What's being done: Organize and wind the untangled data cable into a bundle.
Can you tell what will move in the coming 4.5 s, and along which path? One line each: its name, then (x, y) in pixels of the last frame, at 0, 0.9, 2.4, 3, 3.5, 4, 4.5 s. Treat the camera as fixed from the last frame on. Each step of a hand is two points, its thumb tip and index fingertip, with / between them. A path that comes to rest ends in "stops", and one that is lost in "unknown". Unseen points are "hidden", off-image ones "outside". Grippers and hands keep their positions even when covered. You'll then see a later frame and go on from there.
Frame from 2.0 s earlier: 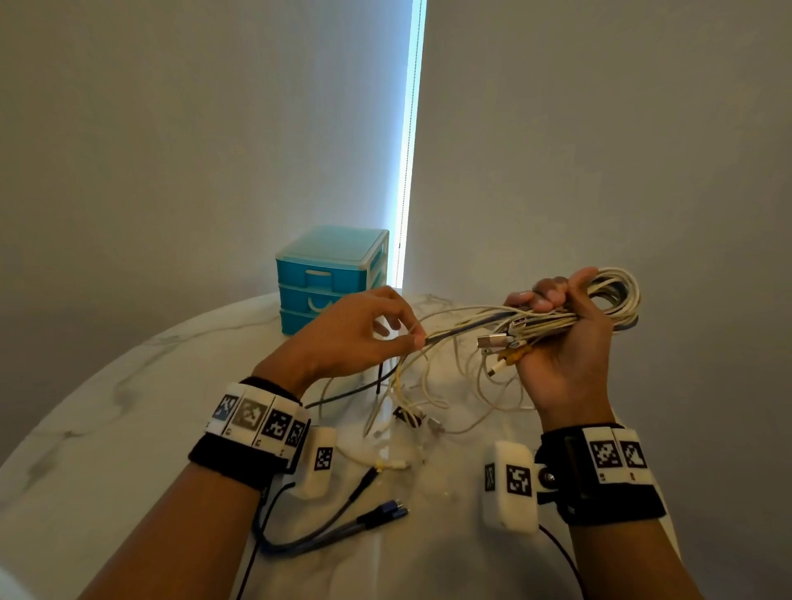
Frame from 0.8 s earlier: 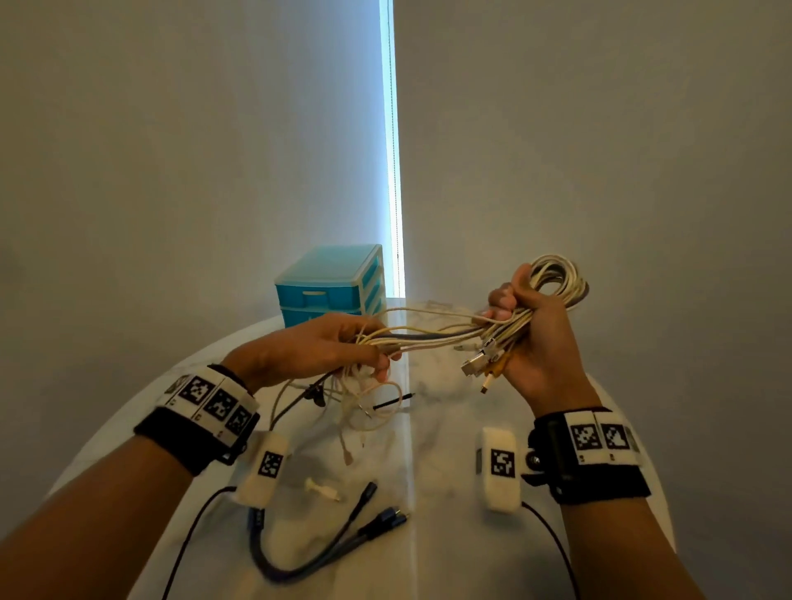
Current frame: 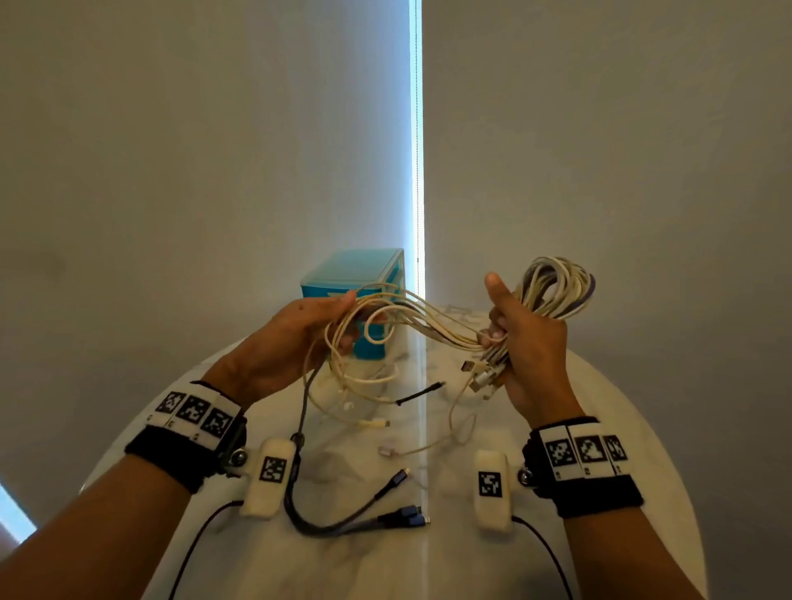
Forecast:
bundle of white and dark data cables: (510, 332) (477, 334) (516, 320) (492, 321) (474, 325) (516, 321) (551, 309)
left hand: (352, 301)/(377, 316) (384, 323)/(384, 334) (469, 347)/(462, 341) (386, 301)/(367, 343) (350, 359)/(351, 342) (495, 411)/(465, 273) (388, 385)/(386, 345)
right hand: (490, 279)/(507, 309) (422, 347)/(440, 353) (474, 311)/(476, 320) (473, 322)/(487, 332) (462, 332)/(479, 342) (468, 318)/(476, 310) (515, 277)/(534, 293)

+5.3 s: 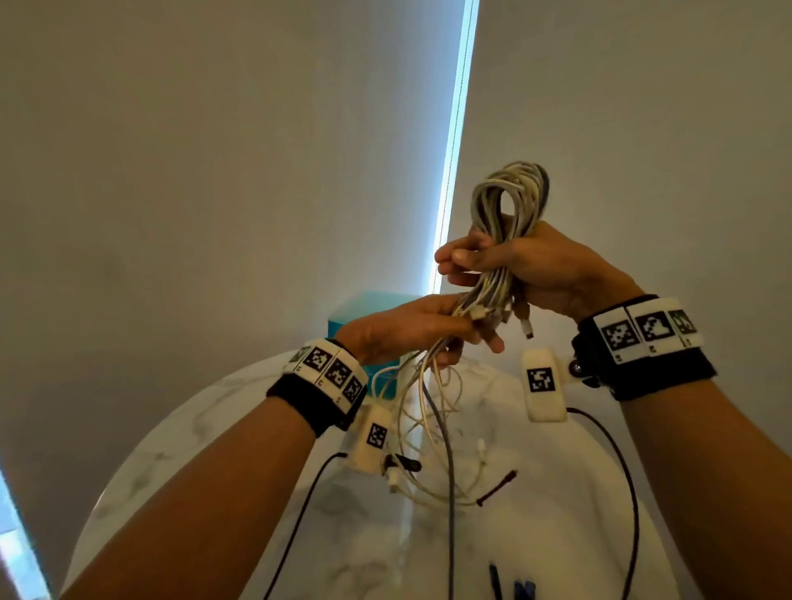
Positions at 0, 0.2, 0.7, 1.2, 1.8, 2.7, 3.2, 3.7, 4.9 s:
bundle of white and dark data cables: (497, 275) (518, 262) (549, 275) (554, 313) (488, 366) (456, 418) (465, 402) (488, 400) (471, 405)
left hand: (482, 329)/(495, 332) (467, 303)/(489, 320) (430, 369)/(427, 393) (363, 381)/(384, 382) (374, 341)/(350, 374) (424, 359)/(407, 390) (387, 382)/(394, 399) (376, 366)/(378, 372) (436, 410)/(434, 416)
right hand: (462, 261)/(458, 260) (481, 239)/(479, 240) (538, 230)/(548, 230) (542, 260)/(559, 276) (451, 353)/(475, 374) (443, 447)/(464, 460) (445, 413)/(461, 428) (477, 395)/(489, 411) (450, 415)/(461, 426)

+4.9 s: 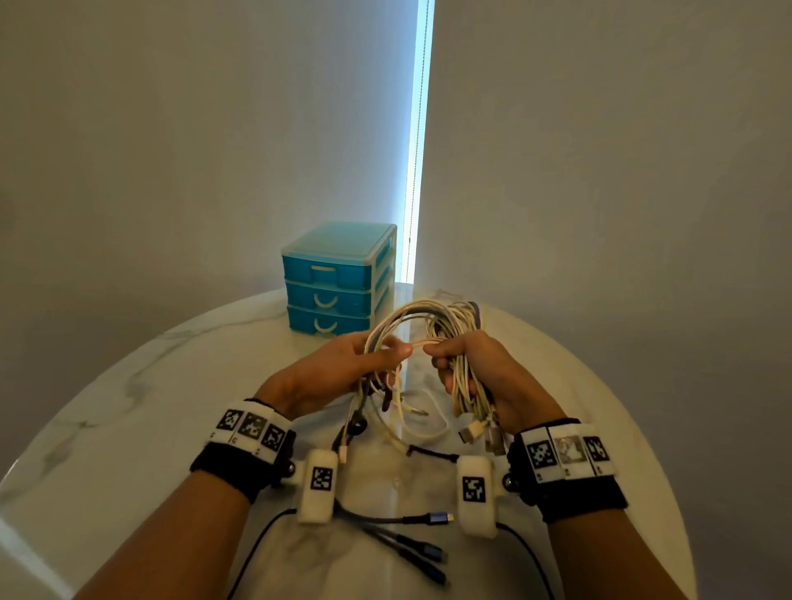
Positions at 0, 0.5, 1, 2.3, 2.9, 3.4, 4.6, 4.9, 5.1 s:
bundle of white and dark data cables: (452, 340) (457, 332) (445, 339) (438, 339) (498, 337) (485, 335) (445, 341) (435, 343) (432, 343)
left hand: (410, 348)/(410, 356) (369, 325)/(392, 348) (378, 369)/(398, 367) (380, 354)/(385, 353) (384, 333)/(372, 330) (393, 380)/(386, 334) (413, 290)/(396, 337) (430, 267)/(420, 321) (424, 266)/(410, 322)
right hand: (428, 353)/(440, 365) (442, 340)/(458, 355) (426, 339)/(444, 358) (412, 328)/(426, 347) (481, 325)/(488, 332) (472, 325)/(477, 339) (422, 340)/(419, 358) (396, 350)/(423, 378) (388, 333)/(419, 379)

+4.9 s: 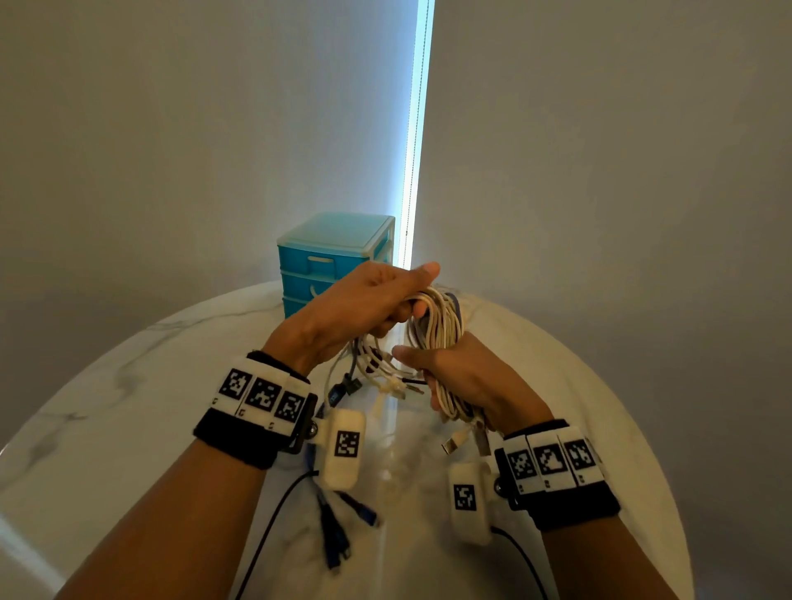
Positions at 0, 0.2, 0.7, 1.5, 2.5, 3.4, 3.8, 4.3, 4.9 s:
bundle of white and dark data cables: (436, 336) (433, 336) (449, 337) (464, 331) (444, 322) (427, 336) (464, 340) (425, 365) (420, 364)
left hand: (432, 258)/(421, 313) (426, 258)/(411, 315) (422, 249)/(421, 296) (438, 279)/(442, 313) (448, 285)/(477, 245) (440, 288)/(451, 271) (454, 319)/(445, 295) (404, 377)/(389, 406) (398, 392)/(401, 356)
right hand: (396, 343)/(423, 372) (388, 325)/(419, 372) (437, 281)/(417, 335) (437, 285)/(433, 322) (402, 327)/(410, 312) (382, 350)/(391, 344) (439, 312)/(428, 304) (401, 341)/(395, 334) (406, 324)/(392, 333)

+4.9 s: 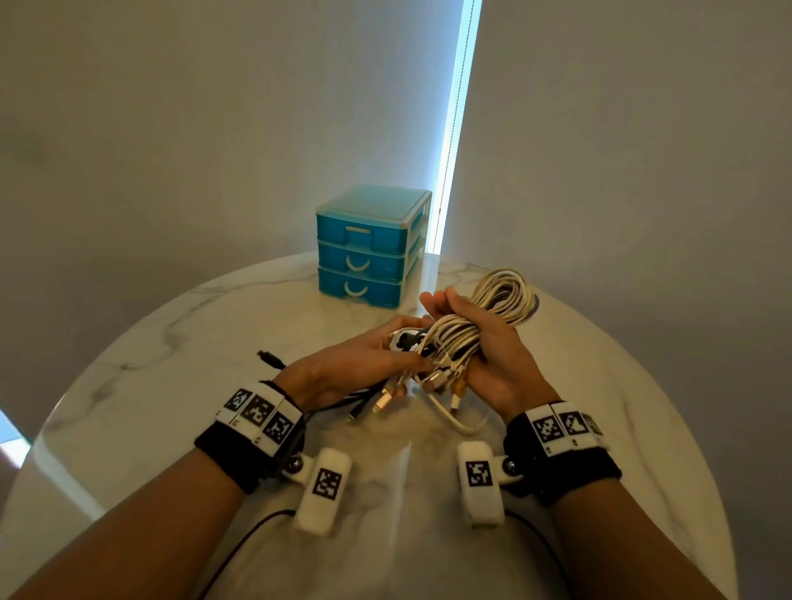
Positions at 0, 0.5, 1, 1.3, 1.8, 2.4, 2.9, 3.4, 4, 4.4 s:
bundle of white and dark data cables: (458, 336) (475, 320) (466, 320) (444, 346) (431, 352) (440, 351) (464, 352) (450, 345) (464, 338) (463, 340)
left hand: (435, 363)/(438, 328) (419, 362)/(425, 322) (445, 355)/(444, 321) (432, 339)/(426, 327) (425, 329)/(420, 322) (405, 311)/(409, 301) (381, 255)/(400, 290) (398, 287)/(398, 303) (403, 328)/(410, 285) (423, 267)/(441, 255)
right hand: (446, 296)/(432, 303) (458, 293)/(449, 296) (444, 294)/(451, 317) (432, 301)/(408, 343) (395, 369)/(392, 361) (408, 344)/(415, 361) (425, 326)/(431, 327) (426, 290)/(398, 302) (431, 303)/(436, 322) (426, 304)/(429, 323)

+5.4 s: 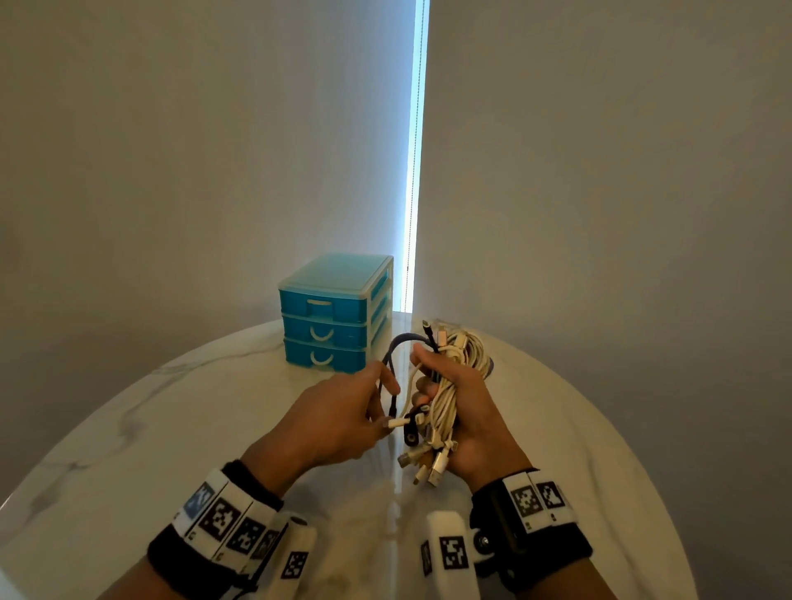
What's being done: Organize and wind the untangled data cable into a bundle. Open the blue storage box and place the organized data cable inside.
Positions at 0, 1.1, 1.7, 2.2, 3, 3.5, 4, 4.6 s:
bundle of white and dark data cables: (443, 396) (448, 392) (448, 388) (452, 394) (403, 424) (395, 433) (433, 415) (436, 412)
blue three-drawer storage box: (337, 313) (337, 313) (337, 313) (337, 313) (337, 313) (337, 313) (337, 313) (370, 322)
left hand: (396, 421)/(398, 386) (420, 368)/(420, 386) (413, 345)/(425, 378) (405, 412)/(399, 400) (420, 362)/(435, 365) (425, 380)/(424, 359) (312, 320)/(309, 300) (375, 327)/(359, 316)
right hand: (411, 350)/(411, 360) (435, 344)/(417, 348) (436, 346)/(418, 346) (437, 359)/(432, 370) (418, 344)/(366, 395) (354, 429)/(357, 425) (416, 392)/(425, 400) (421, 388)/(426, 394)

